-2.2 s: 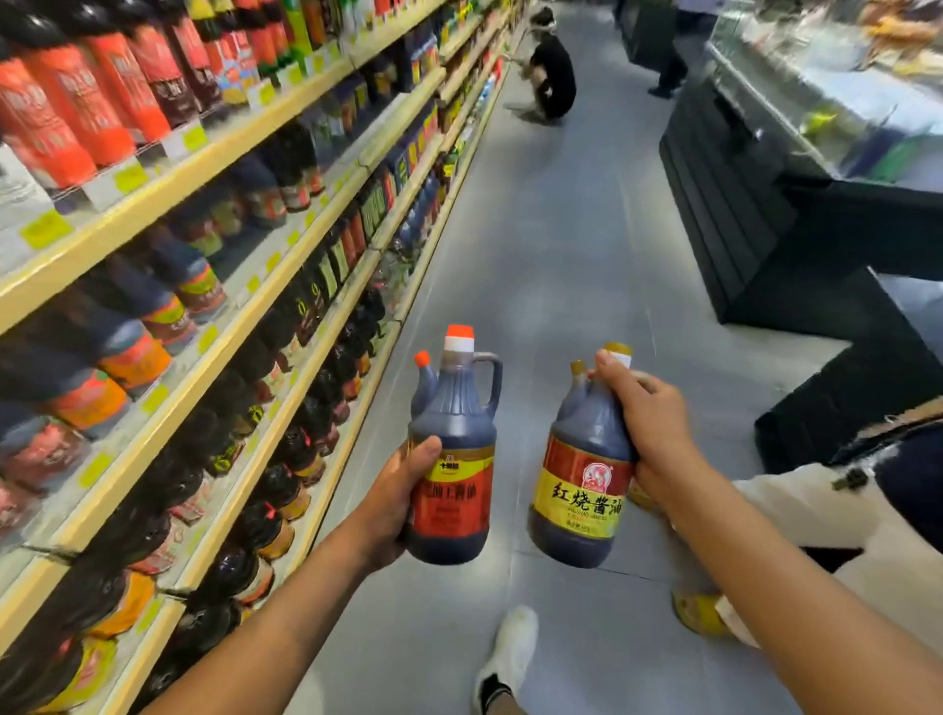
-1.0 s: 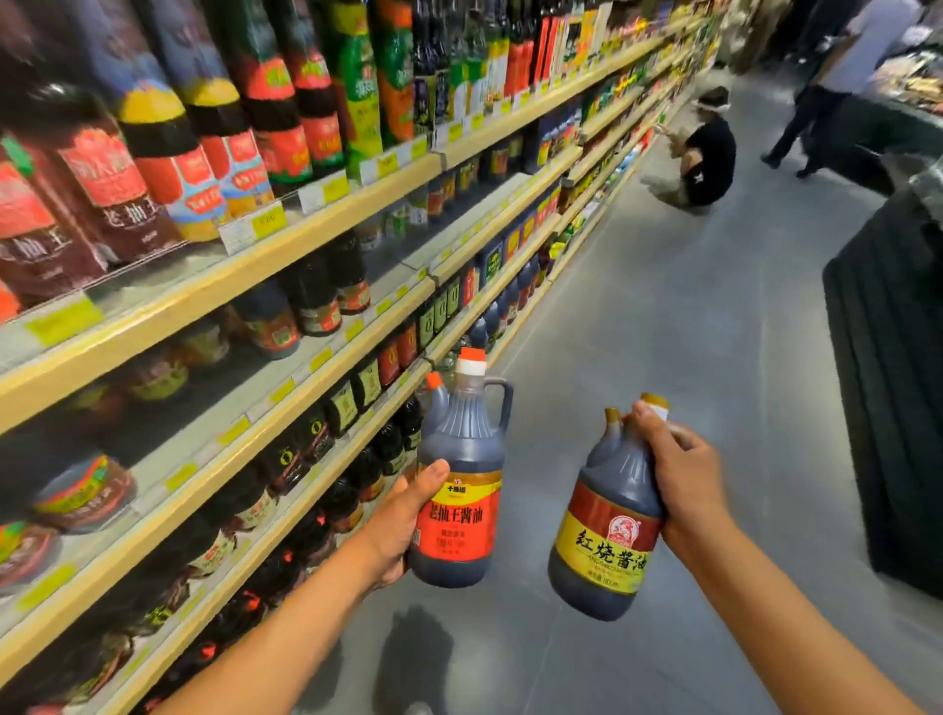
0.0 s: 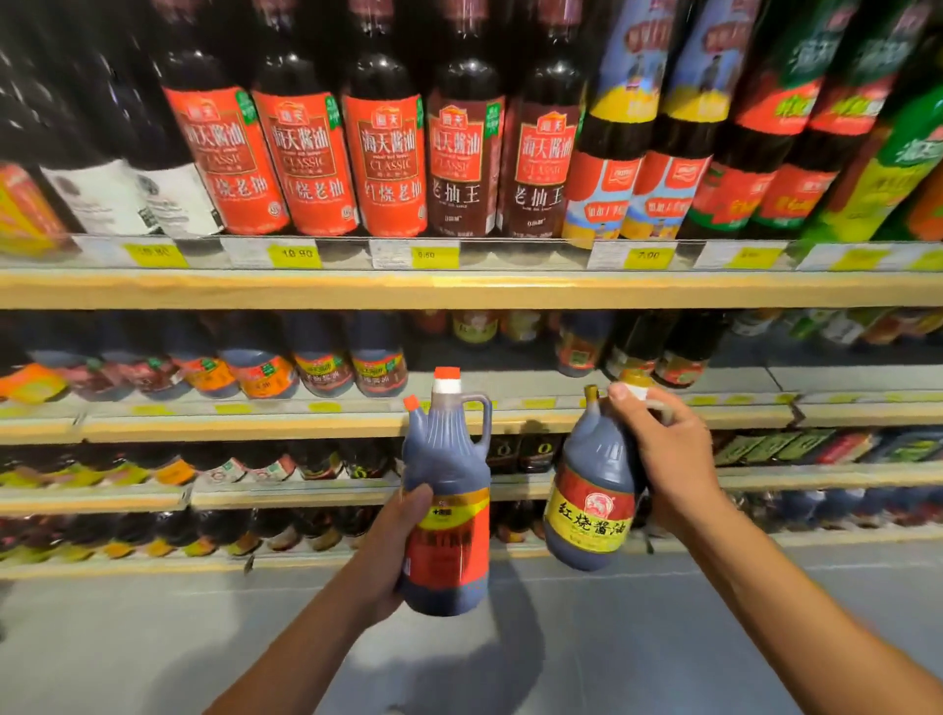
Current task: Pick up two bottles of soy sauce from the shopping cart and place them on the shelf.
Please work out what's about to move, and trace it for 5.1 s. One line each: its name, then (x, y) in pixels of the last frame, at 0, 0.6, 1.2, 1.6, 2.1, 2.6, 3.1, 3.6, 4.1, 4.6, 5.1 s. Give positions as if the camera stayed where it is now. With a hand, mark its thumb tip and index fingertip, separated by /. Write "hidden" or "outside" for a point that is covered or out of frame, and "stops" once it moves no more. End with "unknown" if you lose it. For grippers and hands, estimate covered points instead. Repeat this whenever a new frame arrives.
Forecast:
dark soy sauce jug with red label and orange-white cap: (445, 509) (406, 506) (411, 478) (409, 457) (417, 427) (425, 365) (430, 350) (432, 349) (434, 348) (425, 359) (425, 359)
soy sauce jug with gold cap and yellow-maroon label: (595, 484) (496, 362) (495, 344) (495, 342) (491, 345) (491, 345) (491, 345) (491, 345) (491, 345) (491, 345) hidden
left hand: (448, 506)/(474, 489) (403, 508)/(421, 481) (407, 481)/(427, 457) (406, 461)/(420, 438) (432, 446)/(416, 408) (446, 403)/(403, 354) (439, 377)/(409, 342) (430, 374)/(406, 346) (402, 378)/(397, 345) (413, 401)/(401, 354) (263, 463)/(224, 383)
right hand: (612, 388)/(610, 393) (486, 339)/(491, 322) (492, 307)/(494, 299) (488, 304)/(488, 294) (428, 465)/(432, 410) (432, 402)/(444, 347) (436, 382)/(452, 343) (429, 381)/(459, 348) (432, 383)/(463, 346) (450, 411)/(467, 358) (404, 428)/(376, 341)

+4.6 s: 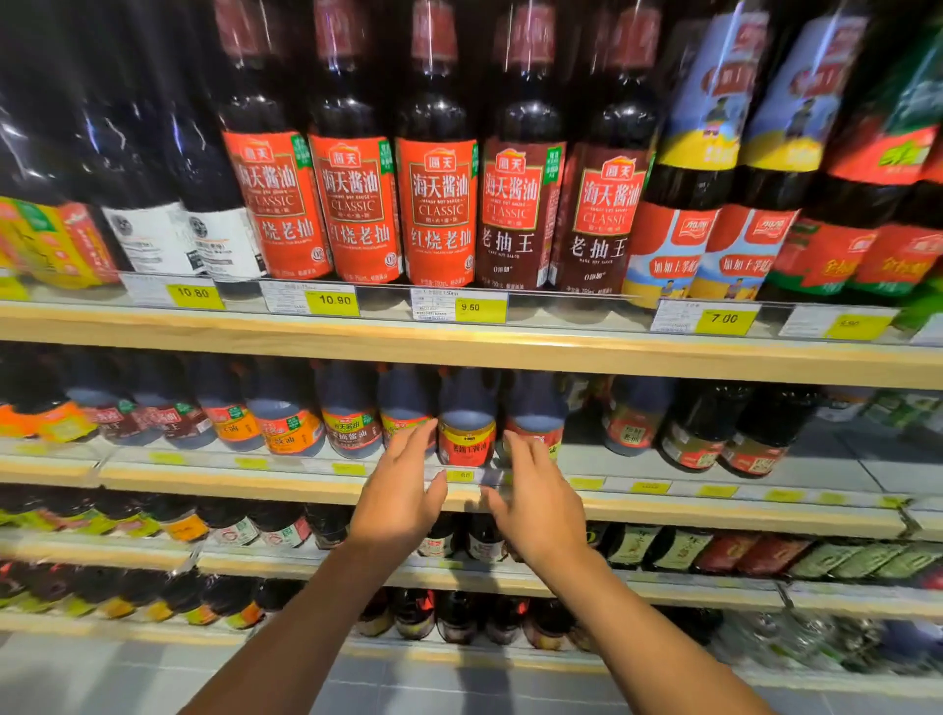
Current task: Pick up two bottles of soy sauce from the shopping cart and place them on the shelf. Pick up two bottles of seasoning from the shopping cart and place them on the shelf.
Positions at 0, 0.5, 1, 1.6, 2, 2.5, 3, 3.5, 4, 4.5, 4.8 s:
left hand: (443, 471)/(434, 416) (262, 535)/(234, 436) outside outside outside outside outside outside outside outside outside
right hand: (483, 486)/(505, 426) (430, 505)/(407, 399) outside outside outside outside outside outside outside outside outside

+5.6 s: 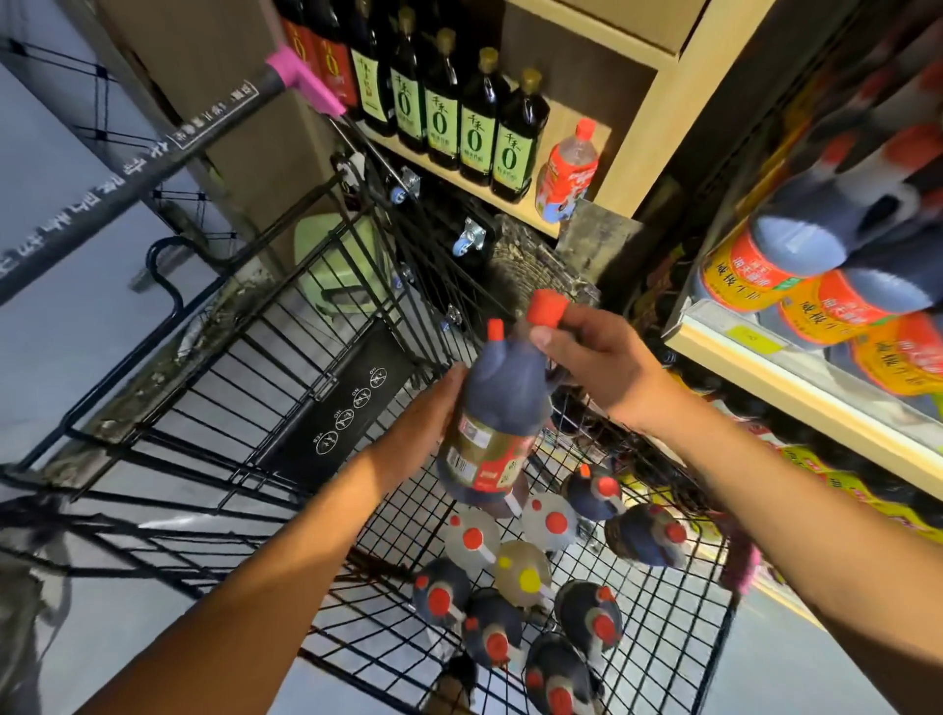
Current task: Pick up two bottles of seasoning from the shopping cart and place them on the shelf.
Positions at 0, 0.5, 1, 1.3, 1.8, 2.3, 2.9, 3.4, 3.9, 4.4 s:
soybean soy sauce jug with red cap and red-olive label: (498, 413) (457, 428) (399, 452) (394, 460) (384, 436) (445, 412) (937, 517) outside outside hidden
amber rice vinegar jug with pale yellow label: (508, 501) (508, 501) (508, 501) (496, 484) (491, 428) (674, 427) outside hidden hidden hidden
left hand: (464, 366)/(510, 375) (484, 459)/(464, 400) (427, 455)/(406, 420) (413, 467)/(403, 432) (402, 439)/(386, 407) (502, 511)/(464, 390) unknown
right hand: (530, 325)/(527, 338) (488, 348)/(485, 365) (483, 499)/(506, 480) (495, 483)/(507, 463) (525, 398)/(513, 403) (811, 265)/(729, 320) unknown

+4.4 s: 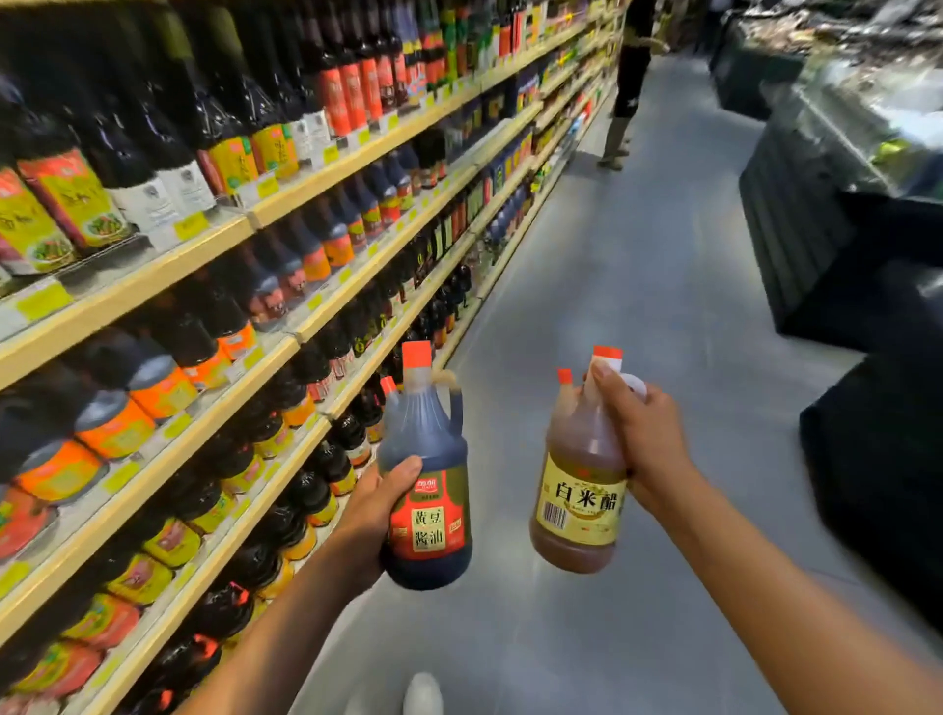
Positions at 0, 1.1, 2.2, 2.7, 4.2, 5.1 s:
soybean soy sauce jug with red cap and red-olive label: (424, 479) (571, 239) (600, 148) (550, 138) (506, 131) (425, 159)
amber rice vinegar jug with pale yellow label: (584, 475) (670, 236) (662, 135) (605, 111) (542, 94) (521, 115)
left hand: (425, 467)/(429, 452) (587, 207)/(578, 234) (610, 124)/(602, 146) (565, 115)/(543, 136) (518, 117)/(497, 127) (442, 158)/(415, 154)
right hand: (596, 368)/(587, 391) (693, 204)/(683, 219) (676, 117)/(670, 131) (601, 101)/(598, 107) (517, 87)/(517, 99) (503, 107)/(496, 125)

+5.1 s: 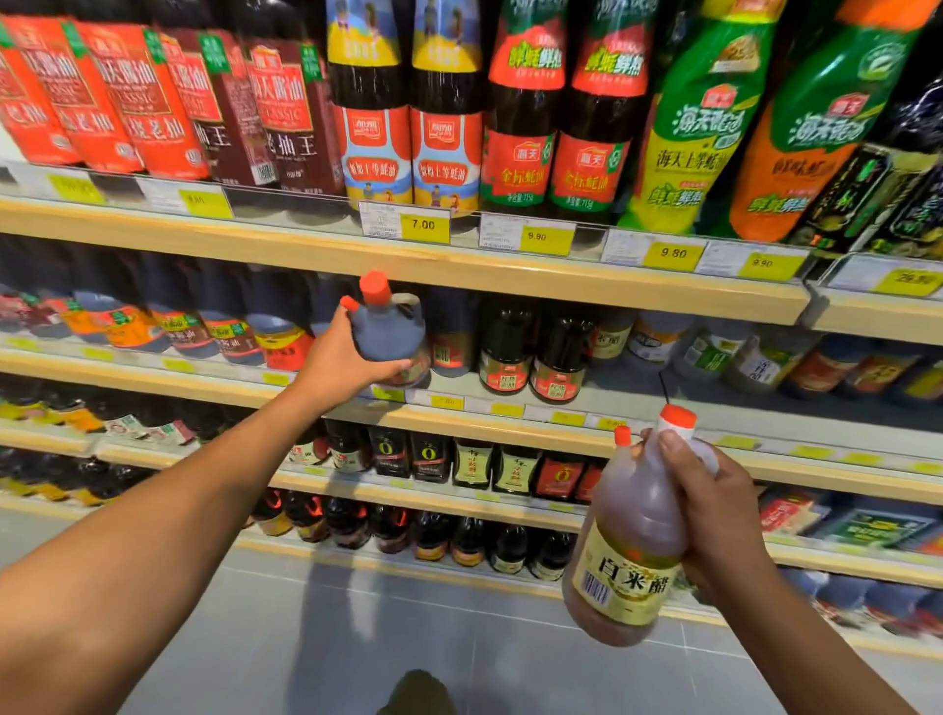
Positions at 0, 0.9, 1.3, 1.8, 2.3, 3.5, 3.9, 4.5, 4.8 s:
amber rice vinegar jug with pale yellow label: (634, 538) (610, 496) (620, 485) (661, 485) (734, 471) (613, 376) (615, 376) (612, 368) (612, 368)
left hand: (410, 364)/(370, 310) (426, 348)/(369, 357) (392, 347)/(366, 342) (693, 523)/(668, 448) (835, 537)/(785, 432) (585, 405)/(601, 375) (584, 416)/(601, 379) (613, 418)/(599, 366) (613, 442)/(586, 377)
right hand: (663, 435)/(641, 447) (645, 398)/(625, 412) (655, 391)/(640, 408) (729, 369)/(710, 388) (806, 479)/(799, 419) (629, 372)/(637, 352) (625, 373)/(640, 352) (667, 400)/(689, 363) (684, 414)/(700, 353)

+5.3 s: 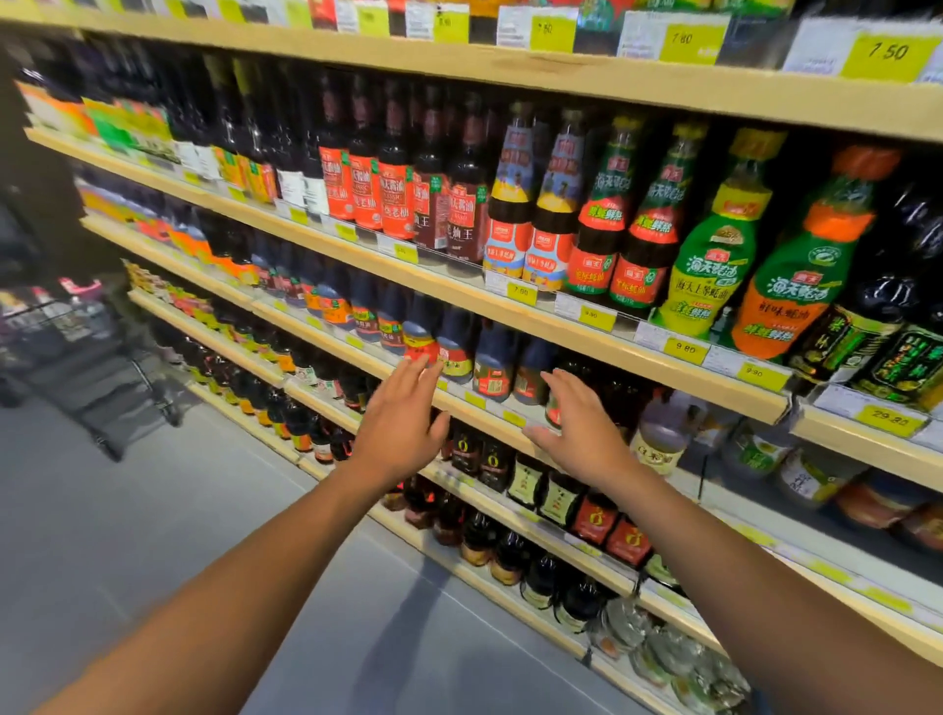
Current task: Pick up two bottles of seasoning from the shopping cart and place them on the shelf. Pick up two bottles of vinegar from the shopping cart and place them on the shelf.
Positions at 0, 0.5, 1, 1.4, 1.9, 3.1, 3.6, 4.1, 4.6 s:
clear white vinegar jug with red cap: hidden hidden hidden hidden (20, 314) (20, 314) (20, 314) (20, 314) (8, 292)
left hand: (446, 410)/(436, 358) (185, 373)/(167, 325) (17, 329)/outside outside outside outside outside outside outside
right hand: (524, 424)/(544, 370) (263, 359)/(279, 301) (107, 303)/(126, 257) (64, 254)/(76, 224) outside (20, 222)/(33, 215) outside/(4, 259) outside/(4, 291) outside

